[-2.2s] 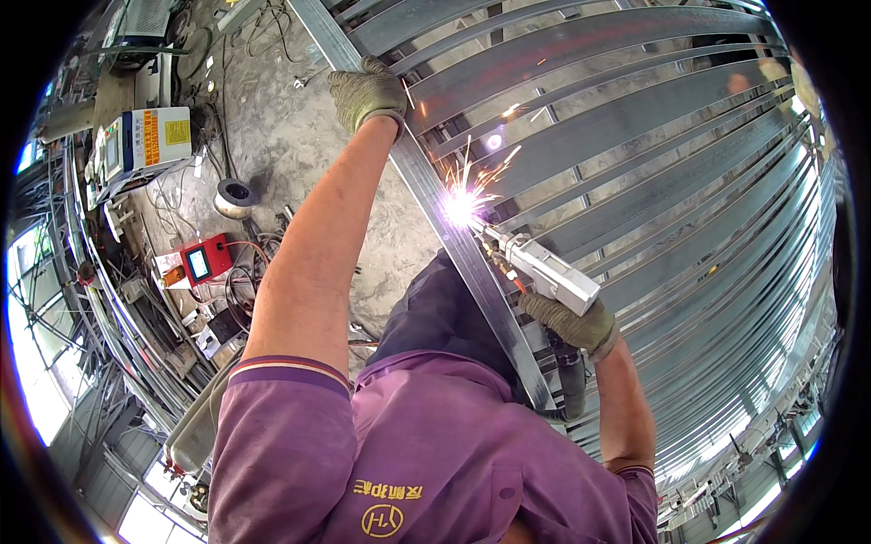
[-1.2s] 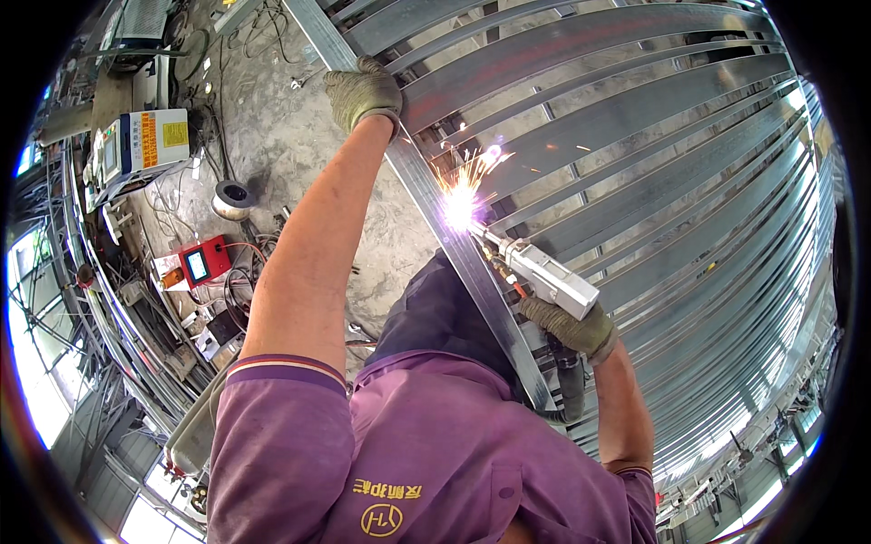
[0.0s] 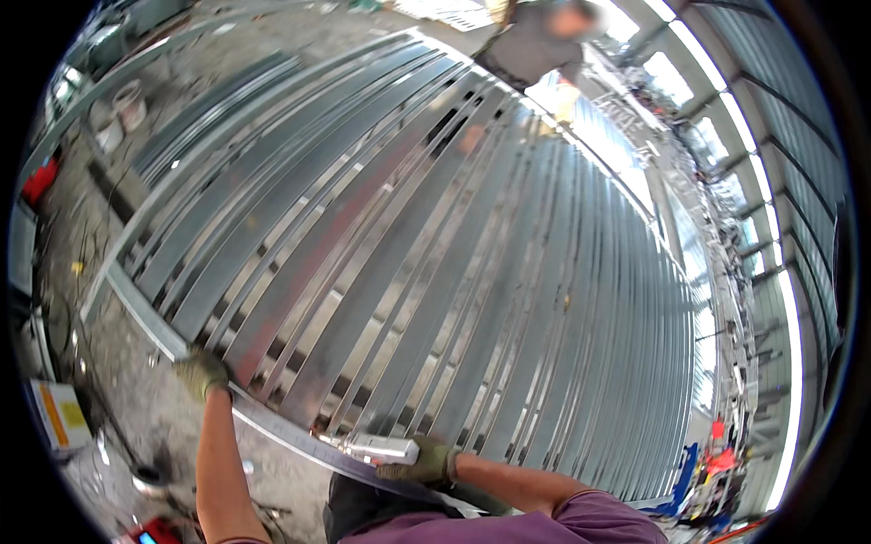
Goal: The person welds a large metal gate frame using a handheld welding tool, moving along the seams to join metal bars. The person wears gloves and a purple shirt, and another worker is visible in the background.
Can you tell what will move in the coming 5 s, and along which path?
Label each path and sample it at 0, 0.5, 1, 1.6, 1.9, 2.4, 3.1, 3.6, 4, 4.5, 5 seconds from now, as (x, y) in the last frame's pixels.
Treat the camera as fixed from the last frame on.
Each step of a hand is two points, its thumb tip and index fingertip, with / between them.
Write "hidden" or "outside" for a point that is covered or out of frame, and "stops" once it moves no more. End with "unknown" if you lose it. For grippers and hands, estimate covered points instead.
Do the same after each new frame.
silver handheld laser welding gun: (380, 449) (378, 446) (392, 444) (394, 438) (382, 437) (353, 431) (311, 373) (317, 368) (318, 369) stops
left hand: (189, 341)/(183, 362) (201, 349)/(192, 367) (201, 352)/(195, 370) (204, 349)/(194, 367) (206, 348)/(195, 367) (188, 354)/(182, 361) (169, 308)/(155, 323) (164, 311)/(150, 328) stops
right hand: (382, 476)/(378, 456) (381, 471)/(383, 451) (391, 470)/(387, 449) (388, 463)/(381, 437) (376, 462)/(374, 435) (341, 456)/(343, 435) (293, 402)/(307, 386) (300, 393)/(307, 379) stops

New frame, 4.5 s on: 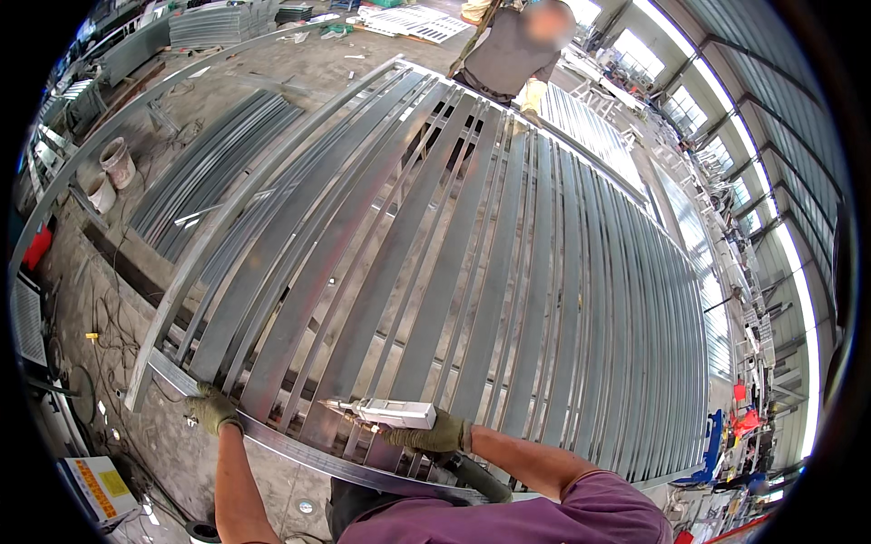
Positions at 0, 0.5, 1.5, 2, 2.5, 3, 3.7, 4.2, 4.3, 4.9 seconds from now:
silver handheld laser welding gun: (395, 413) (396, 414) (395, 414) (405, 411) (399, 409) (402, 412) (420, 436) stops
right hand: (387, 440)/(380, 423) (387, 441)/(382, 423) (387, 439)/(379, 421) (398, 436)/(391, 426) (399, 437)/(394, 427) (403, 441)/(396, 431) (424, 461)/(417, 451) stops

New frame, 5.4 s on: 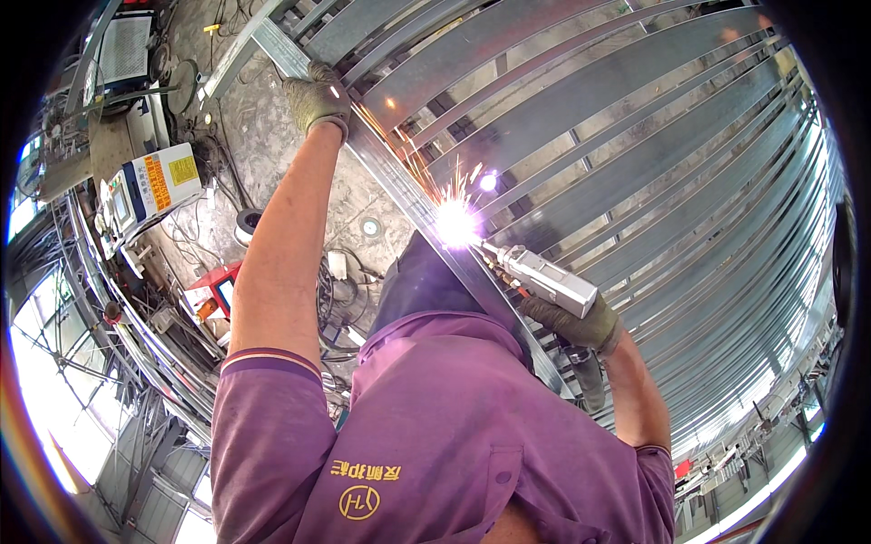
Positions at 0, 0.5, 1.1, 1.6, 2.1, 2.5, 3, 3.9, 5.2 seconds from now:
silver handheld laser welding gun: (546, 279) (547, 280) (555, 284) (533, 223) (509, 220) (490, 225) (505, 224) stops
right hand: (528, 313)/(528, 284) (531, 313)/(531, 283) (539, 316)/(540, 289) (510, 259)/(509, 232) (487, 256)/(486, 224) (473, 257)/(474, 222) (481, 259)/(478, 230) (488, 259)/(487, 220) (492, 259)/(491, 230)

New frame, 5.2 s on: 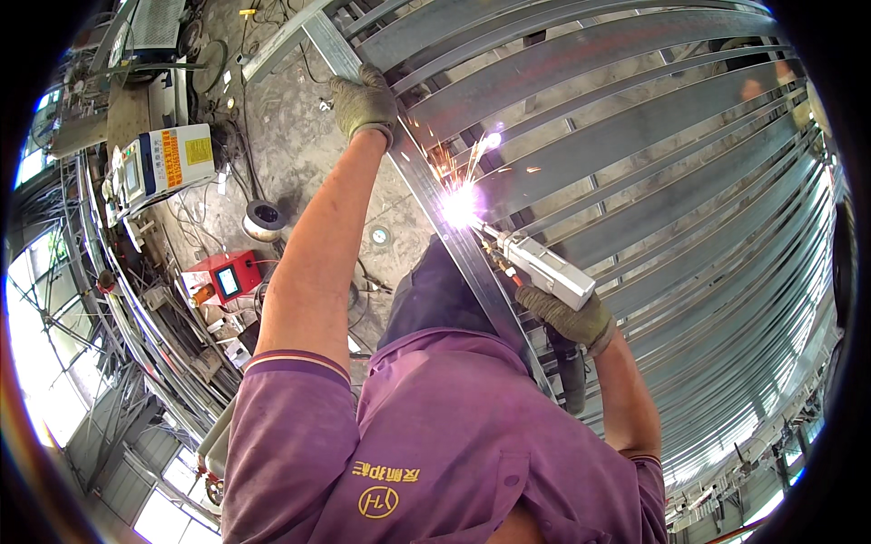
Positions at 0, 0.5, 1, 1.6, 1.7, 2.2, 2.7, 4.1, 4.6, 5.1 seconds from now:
silver handheld laser welding gun: (544, 268) (545, 268) (546, 270) (548, 272) (548, 272) (549, 275) (550, 275) (531, 213) (529, 220) (528, 222)
right hand: (522, 298)/(523, 269) (523, 299)/(523, 268) (524, 300)/(524, 269) (525, 304)/(526, 273) (525, 304)/(526, 274) (527, 305)/(529, 272) (527, 306)/(529, 278) (505, 247)/(506, 225) (502, 255)/(505, 232) (502, 257)/(505, 235)

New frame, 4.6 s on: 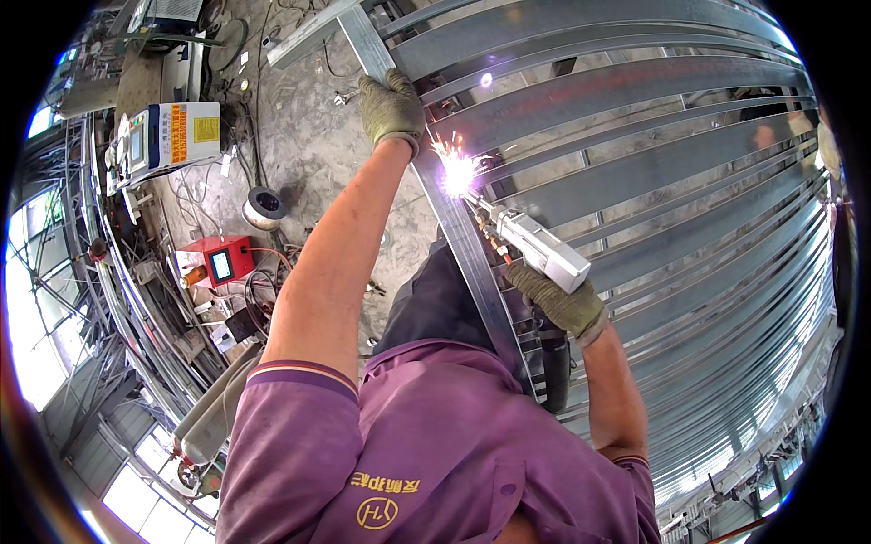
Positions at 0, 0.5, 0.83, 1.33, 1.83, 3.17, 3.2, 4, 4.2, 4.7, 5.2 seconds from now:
silver handheld laser welding gun: (540, 249) (539, 251) (541, 253) (541, 257) (547, 264) (553, 242) (556, 243) (584, 278) (616, 271) (571, 203) (553, 188)
left hand: (394, 72)/(371, 80) (394, 72)/(372, 81) (393, 73)/(370, 80) (391, 71)/(368, 80) (391, 70)/(368, 79) (397, 104)/(387, 106) (391, 109)/(382, 114) (345, 16)/(321, 6) outside outside outside
right hand: (512, 280)/(515, 258) (511, 282)/(515, 260) (512, 282)/(515, 262) (513, 285)/(515, 260) (517, 294)/(519, 273) (522, 253)/(534, 232) (523, 254)/(536, 233) (541, 305)/(551, 278) (564, 301)/(573, 280) (536, 236)/(543, 212) (522, 220)/(521, 193)

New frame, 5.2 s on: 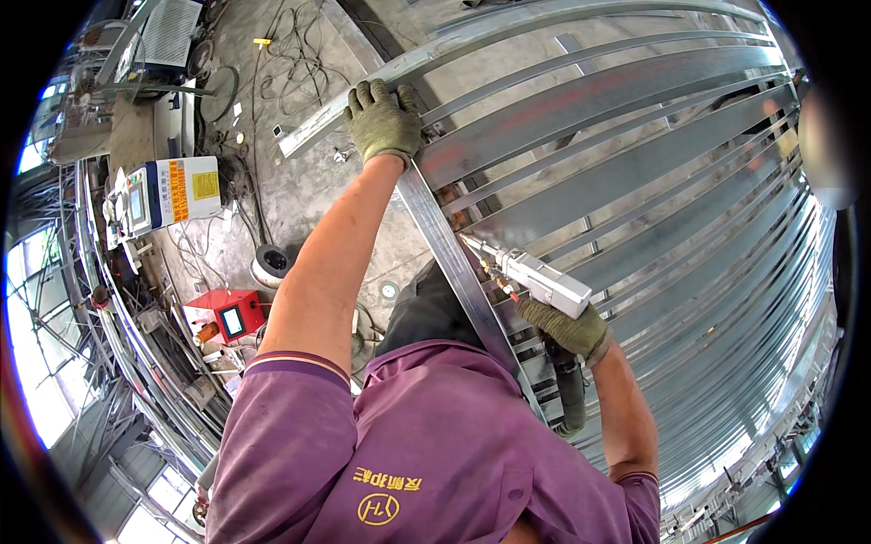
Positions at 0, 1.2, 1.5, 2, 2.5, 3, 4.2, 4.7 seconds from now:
silver handheld laser welding gun: (543, 282) (537, 288) (538, 289) (539, 292) (539, 294) (542, 298) (544, 305) (546, 308)
right hand: (519, 311)/(518, 284) (515, 315)/(516, 289) (514, 318)/(517, 290) (515, 320)/(516, 288) (516, 325)/(517, 294) (518, 327)/(520, 294) (521, 334)/(520, 302) (523, 338)/(525, 307)

